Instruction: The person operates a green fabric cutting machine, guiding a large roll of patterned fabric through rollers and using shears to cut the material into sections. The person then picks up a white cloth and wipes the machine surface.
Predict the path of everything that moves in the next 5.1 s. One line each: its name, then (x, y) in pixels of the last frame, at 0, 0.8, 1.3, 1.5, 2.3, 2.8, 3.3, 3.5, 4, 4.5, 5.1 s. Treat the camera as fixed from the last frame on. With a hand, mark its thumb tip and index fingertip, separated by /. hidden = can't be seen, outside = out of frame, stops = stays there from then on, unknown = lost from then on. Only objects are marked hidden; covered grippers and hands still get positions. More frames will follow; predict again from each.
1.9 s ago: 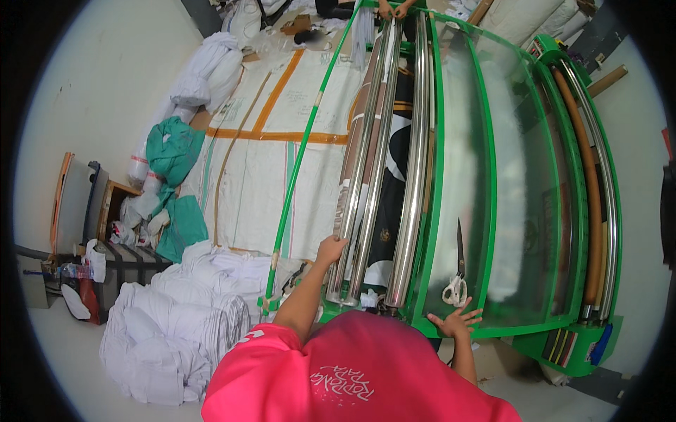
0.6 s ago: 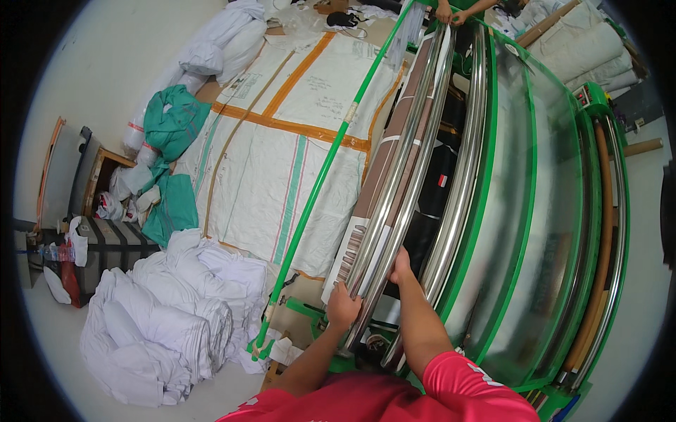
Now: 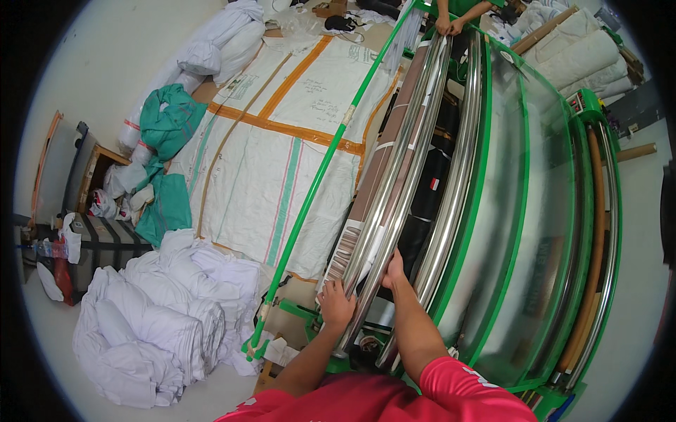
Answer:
large patterned sheet: (384, 164) (383, 162) (382, 163) (383, 163) (381, 165) (382, 166) (381, 168) (385, 167) (418, 175) (474, 205) (495, 236)
left hand: (354, 296)/(340, 282) (359, 291)/(340, 280) (359, 290)/(342, 282) (360, 290)/(342, 283) (358, 289)/(341, 283) (359, 289)/(340, 280) (370, 249)/(361, 243) (367, 248)/(363, 245) (404, 256)/(398, 255) (388, 328)/(389, 304) (376, 332)/(382, 322)
right hand: (395, 242)/(374, 242) (397, 241)/(376, 251) (397, 242)/(371, 250) (396, 242)/(369, 249) (395, 243)/(369, 249) (395, 243)/(369, 248) (394, 242)/(372, 248) (392, 244)/(378, 250) (374, 309)/(376, 302) (460, 332)/(462, 327) (478, 359)/(474, 352)

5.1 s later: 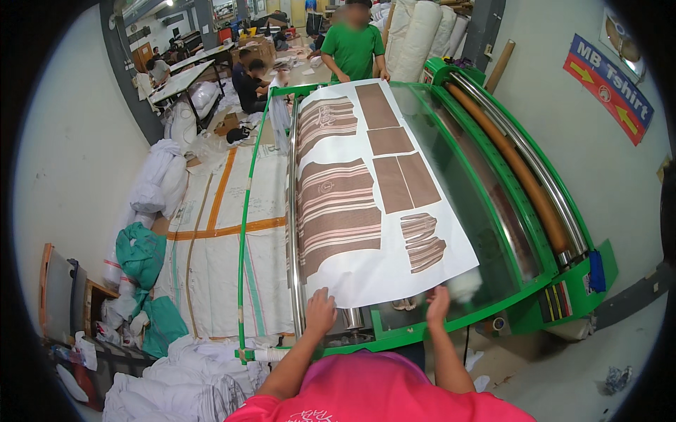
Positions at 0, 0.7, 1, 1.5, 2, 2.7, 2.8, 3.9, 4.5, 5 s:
white-handled shears: (405, 305) (406, 309) (438, 325) (469, 334) (465, 309) (459, 309) (459, 308) (450, 264) (442, 234) (435, 208)
large patterned sheet: (364, 195) (369, 199) (390, 197) (406, 197) (403, 204) (401, 212) (401, 211) (390, 209) (384, 209) (381, 210)
left hand: (336, 311)/(334, 300) (377, 308)/(379, 297) (403, 302)/(404, 289) (433, 294)/(432, 277) (447, 291)/(442, 274) (451, 291)/(446, 279) (452, 291)/(446, 279) (452, 292)/(449, 288) (453, 296)/(451, 293) (454, 299)/(452, 294)
right hand: (438, 288)/(433, 287) (407, 317)/(412, 310) (441, 338)/(446, 331) (469, 347)/(468, 339) (468, 317)/(464, 324) (457, 317)/(457, 325) (457, 317)/(458, 326) (448, 269)/(450, 278) (439, 237)/(443, 248) (431, 210)/(435, 222)

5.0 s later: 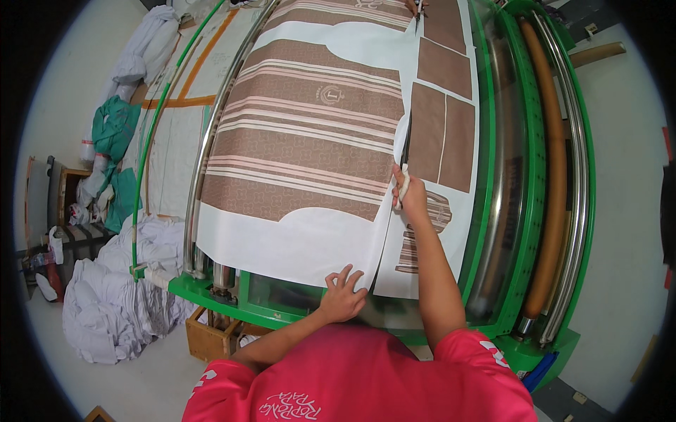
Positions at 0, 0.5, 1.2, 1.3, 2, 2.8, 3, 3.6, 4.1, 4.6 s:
white-handled shears: (405, 164) (408, 146) (409, 120) (410, 110) (407, 227) (389, 313) (392, 312) (374, 311) (361, 316) (314, 314)
large patterned sheet: (325, 132) (326, 134) (323, 133) (323, 131) (323, 126) (307, 136) (310, 131) (287, 113) (260, 133) (240, 149)
left hand: (362, 299)/(362, 293) (363, 299)/(362, 294) (362, 301)/(363, 294) (362, 301)/(364, 294) (363, 295)/(362, 287) (348, 269)/(346, 265) (322, 252)/(318, 257) (253, 239)/(263, 231) (238, 253)/(237, 258) (287, 297)/(293, 288)
right hand: (393, 166)/(393, 185) (399, 151)/(398, 173) (402, 124)/(402, 147) (402, 116)/(403, 137) (390, 240)/(390, 237) (369, 306)/(381, 304) (371, 304)/(384, 301) (363, 311)/(381, 305) (357, 322)/(375, 314) (321, 319)/(338, 309)

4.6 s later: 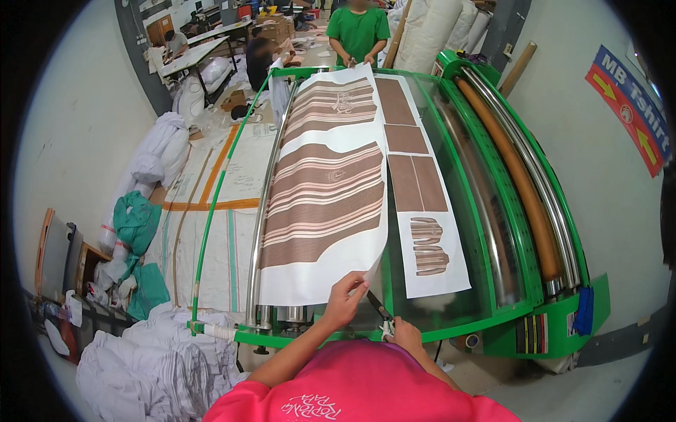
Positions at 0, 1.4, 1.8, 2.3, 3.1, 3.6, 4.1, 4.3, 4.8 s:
large patterned sheet: (327, 188) (367, 177) (384, 173) (401, 170) (360, 185) (369, 189) (366, 198) stops
left hand: (367, 284)/(369, 279) (317, 307)/(303, 280) (321, 302)/(321, 281) (364, 297)/(375, 281) (409, 291)/(413, 281) (379, 329)/(384, 312) (330, 306)/(321, 282) (330, 303)/(323, 281) (331, 300)/(330, 298)
right hand: (384, 337)/(396, 325) (529, 239)/(525, 235) (583, 190)/(579, 188) (547, 111)/(540, 105) (379, 270)/(379, 265) (376, 297)/(378, 294) (425, 292)/(424, 267) (453, 296)/(455, 265) (486, 297)/(494, 285)

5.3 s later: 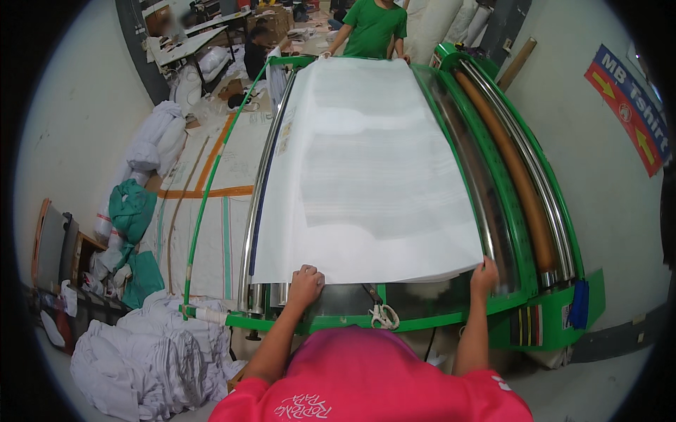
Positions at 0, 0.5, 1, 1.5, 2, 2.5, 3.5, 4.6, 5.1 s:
white-handled shears: (381, 310) (381, 310) (381, 310) (381, 310) (381, 310) (375, 308) (352, 317) (321, 300) (321, 267)
large patterned sheet: (368, 174) (358, 173) (368, 174) (401, 181) (399, 193) (381, 179) (357, 186) (346, 192) (344, 184)
left hand: (322, 284)/(321, 280) (320, 287)/(320, 283) (330, 294)/(335, 286) (320, 289)/(321, 272) (322, 285)/(324, 278) (323, 288)/(324, 275) (306, 290)/(312, 270) (313, 281)/(311, 279) (313, 283)/(311, 280)
right hand: (481, 261)/(484, 254) (471, 264)/(466, 268) (464, 269)/(462, 270) (486, 268)/(493, 271) (525, 259)/(537, 262) (378, 320)/(381, 312) (354, 340)/(356, 329) (312, 312)/(319, 316) (313, 276)/(319, 285)

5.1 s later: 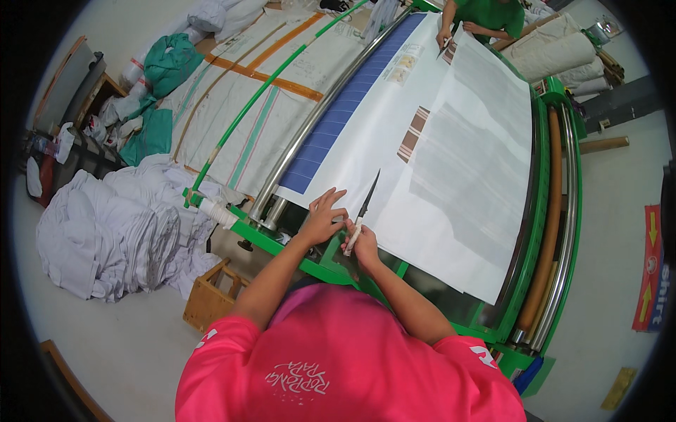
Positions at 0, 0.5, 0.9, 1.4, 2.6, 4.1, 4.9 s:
white-handled shears: (361, 214) (370, 193) (370, 190) (388, 156) (412, 120) (384, 282) (388, 295)
large patterned sheet: (428, 148) (430, 147) (425, 146) (429, 140) (436, 136) (460, 161) (460, 161)
left hand: (342, 225)/(343, 220) (341, 228)/(342, 224) (342, 230)/(342, 224) (342, 231)/(341, 228) (337, 228)/(337, 227) (295, 224)/(280, 211) (255, 322)/(242, 316)
right hand: (348, 220)/(347, 229) (358, 197)/(356, 209) (361, 192)/(358, 206) (381, 156)/(380, 173) (408, 127)/(403, 141) (394, 295)/(395, 276) (332, 263)/(347, 248)

